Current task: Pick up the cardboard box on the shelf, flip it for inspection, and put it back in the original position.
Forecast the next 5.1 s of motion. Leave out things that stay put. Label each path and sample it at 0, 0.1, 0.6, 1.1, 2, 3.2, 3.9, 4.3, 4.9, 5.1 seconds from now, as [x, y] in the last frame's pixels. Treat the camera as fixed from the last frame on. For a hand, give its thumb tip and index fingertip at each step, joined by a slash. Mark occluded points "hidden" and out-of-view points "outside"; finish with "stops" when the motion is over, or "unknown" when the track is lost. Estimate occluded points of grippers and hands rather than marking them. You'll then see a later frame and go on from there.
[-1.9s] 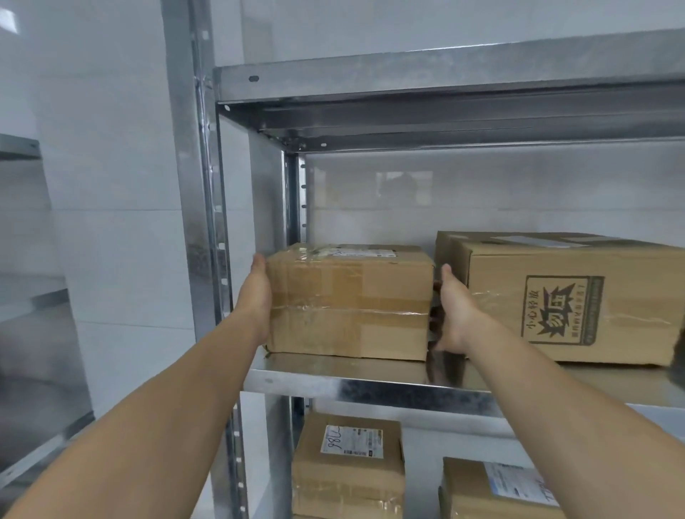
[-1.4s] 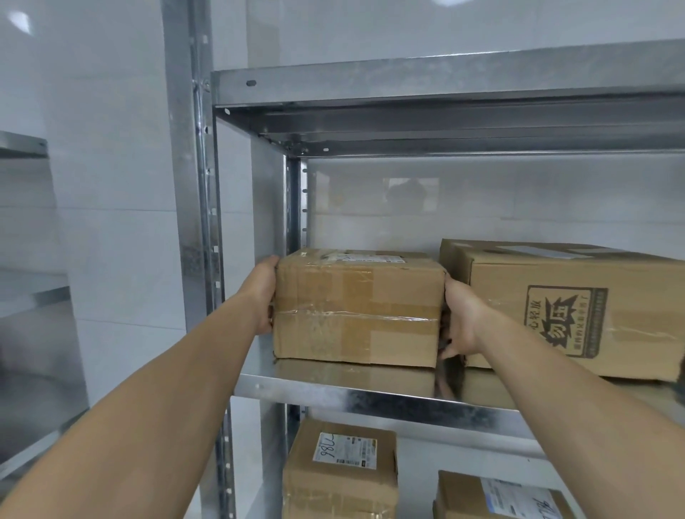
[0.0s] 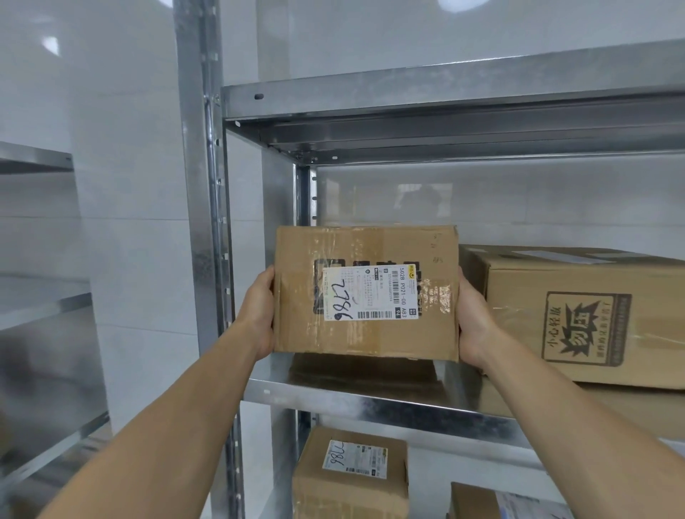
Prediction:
small cardboard box marked 2786 with fragile symbol: [367, 293] [367, 294] [365, 295] [367, 287] [365, 299] [362, 288] [365, 274] [363, 266] [362, 269] [372, 275]
left hand: [279, 265]/[308, 274] [280, 266]/[308, 276] [267, 263]/[288, 271] [273, 246]/[299, 252] [267, 262]/[284, 266] [276, 252]/[294, 254] [274, 268]/[286, 245] [280, 226]/[297, 217] [277, 179]/[304, 189] [285, 190]/[317, 190]
right hand: [452, 260]/[418, 278] [451, 263]/[417, 280] [457, 272]/[456, 290] [447, 238]/[420, 258] [450, 264]/[427, 273] [441, 253]/[427, 256] [446, 252]/[444, 235] [473, 231]/[461, 235] [432, 310]/[420, 321] [428, 292]/[410, 312]

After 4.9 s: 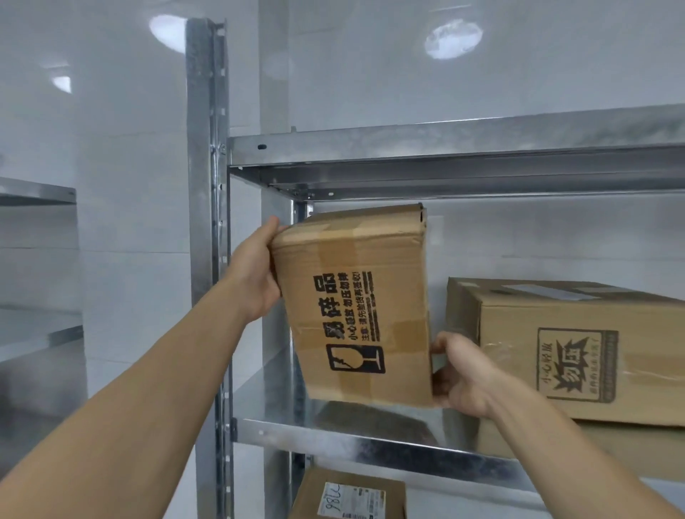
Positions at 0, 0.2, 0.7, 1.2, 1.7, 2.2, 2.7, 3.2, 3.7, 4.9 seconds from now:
small cardboard box marked 2786 with fragile symbol: [359, 307] [368, 313] [369, 311] [357, 303] [372, 304] [373, 318] [373, 322] [369, 304] [363, 315] [369, 325]
left hand: [277, 221]/[303, 229] [285, 231]/[315, 230] [300, 210]/[331, 227] [273, 259]/[290, 242] [264, 285]/[283, 271] [290, 294]/[309, 316] [271, 279]/[307, 309] [280, 310]/[296, 312] [301, 332]/[322, 335] [313, 301]/[323, 315]
right hand: [427, 346]/[415, 357] [422, 328]/[405, 348] [411, 335]/[396, 348] [425, 313]/[415, 336] [462, 290]/[452, 287] [463, 259]/[450, 264] [462, 288]/[444, 282] [427, 238]/[442, 269] [446, 233]/[427, 246] [435, 264]/[419, 286]

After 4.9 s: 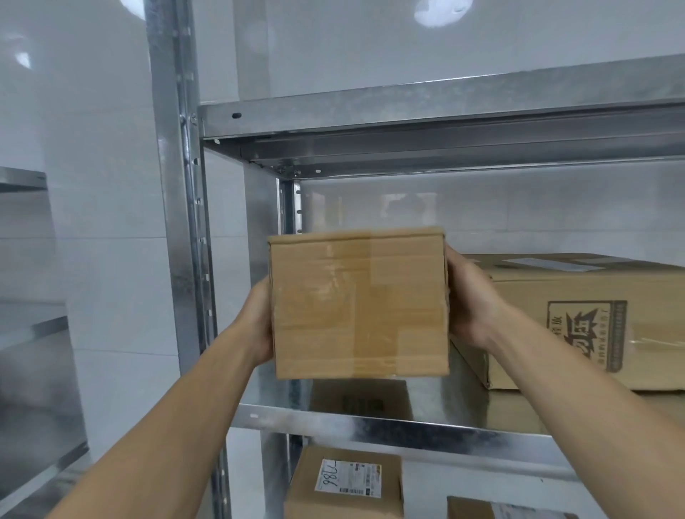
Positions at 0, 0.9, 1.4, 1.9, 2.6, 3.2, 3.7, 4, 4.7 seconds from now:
small cardboard box marked 2786 with fragile symbol: [360, 304] [360, 351] [360, 352] [357, 301] [363, 300] [365, 318] stops
left hand: [300, 281]/[310, 295] [324, 288]/[325, 303] [322, 295]/[323, 306] [314, 275]/[316, 282] [305, 283]/[311, 277] [276, 226]/[292, 263] [325, 231]/[322, 237] [316, 236]/[320, 239] [318, 219]/[315, 235]
right hand: [426, 238]/[410, 262] [390, 290]/[391, 307] [389, 297]/[393, 309] [387, 276]/[389, 264] [437, 215]/[416, 235] [449, 197]/[429, 235] [394, 231]/[405, 242] [394, 240]/[398, 247] [395, 236]/[400, 246]

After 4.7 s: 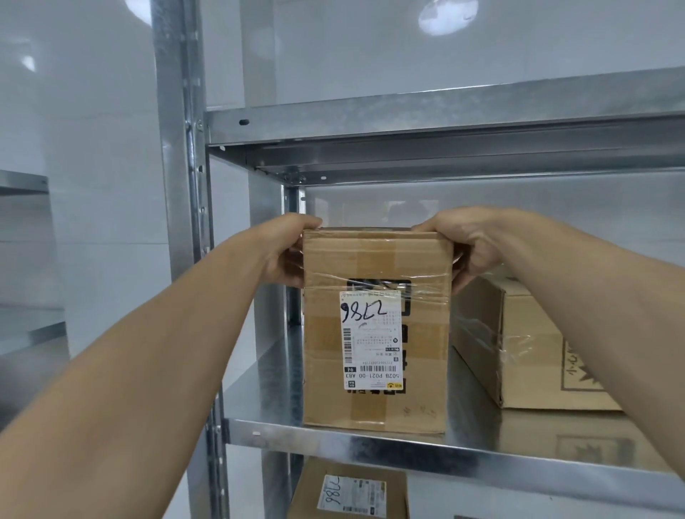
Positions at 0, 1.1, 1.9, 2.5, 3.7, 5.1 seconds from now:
small cardboard box marked 2786 with fragile symbol: [377, 330] [369, 313] [364, 354] [368, 358] [373, 310] [366, 337]
left hand: [325, 229]/[322, 245] [286, 300]/[286, 306] [301, 283]/[292, 295] [300, 290]/[294, 296] [283, 265]/[280, 268] [323, 248]/[321, 254]
right hand: [406, 247]/[410, 257] [463, 279]/[442, 276] [425, 275]/[423, 308] [427, 298]/[433, 309] [462, 313]/[445, 321] [401, 256]/[406, 261]

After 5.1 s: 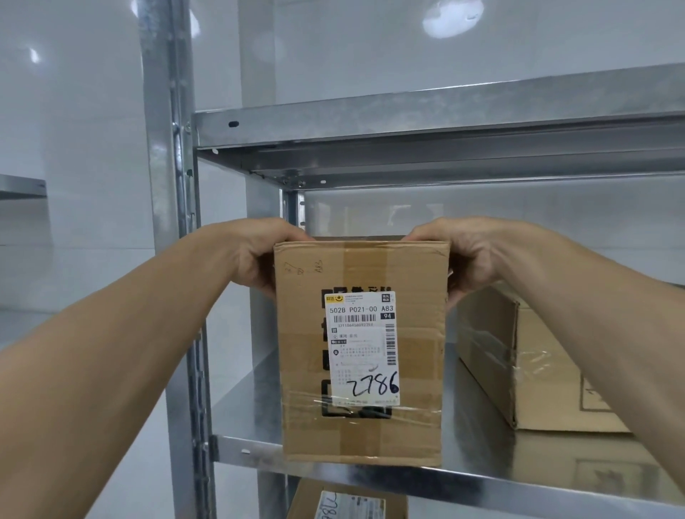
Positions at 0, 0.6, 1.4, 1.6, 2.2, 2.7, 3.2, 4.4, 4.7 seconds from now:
small cardboard box marked 2786 with fragile symbol: [362, 351] [361, 288] [362, 382] [360, 382] [361, 383] [358, 334] [365, 308] [370, 348] [371, 349]
left hand: [317, 256]/[315, 262] [310, 255]/[302, 232] [326, 305]/[323, 331] [324, 313]/[321, 335] [323, 315]/[318, 332] [319, 268]/[317, 299] [297, 237]/[315, 272] [333, 245]/[325, 255] [330, 255]/[324, 259]
right hand: [399, 264]/[405, 270] [414, 223]/[412, 245] [392, 308]/[398, 332] [388, 316]/[394, 341] [391, 318]/[396, 335] [402, 249]/[401, 289] [458, 216]/[430, 251] [400, 247]/[422, 261] [405, 266]/[416, 273]

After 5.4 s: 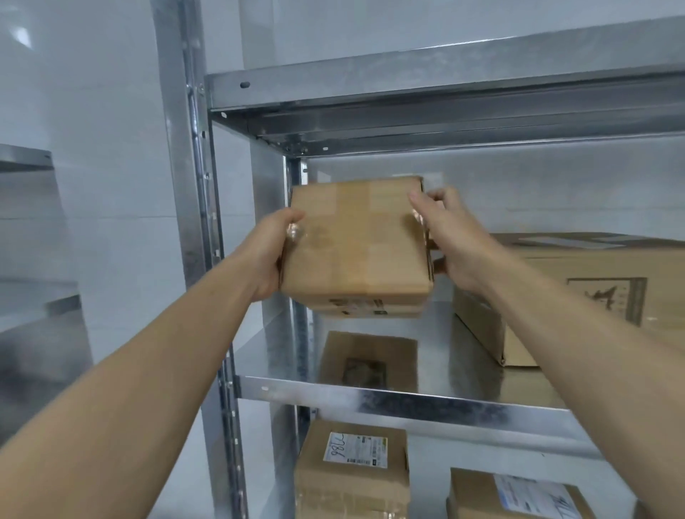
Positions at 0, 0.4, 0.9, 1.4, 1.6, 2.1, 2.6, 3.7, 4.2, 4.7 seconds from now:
small cardboard box marked 2786 with fragile symbol: [358, 247] [350, 309] [346, 313] [340, 304] [339, 302] [349, 302] stops
large cardboard box with black starburst print: [585, 301] [585, 301] [585, 301] [585, 301] [585, 301] [585, 301] [580, 307] [557, 305] [563, 292] [566, 259]
left hand: [304, 217]/[316, 230] [275, 270]/[306, 280] [274, 281]/[298, 288] [280, 276]/[298, 287] [279, 272]/[303, 280] [392, 186]/[391, 177] [506, 246]/[528, 261] [499, 249]/[514, 268] [496, 237]/[514, 252] [495, 230]/[518, 248]
right hand: [408, 188]/[412, 205] [437, 243]/[410, 259] [413, 270]/[385, 287] [403, 268]/[392, 280] [406, 265]/[395, 277] [511, 197]/[492, 205] outside [684, 255]/[661, 274] outside/[682, 258] outside/[681, 240]

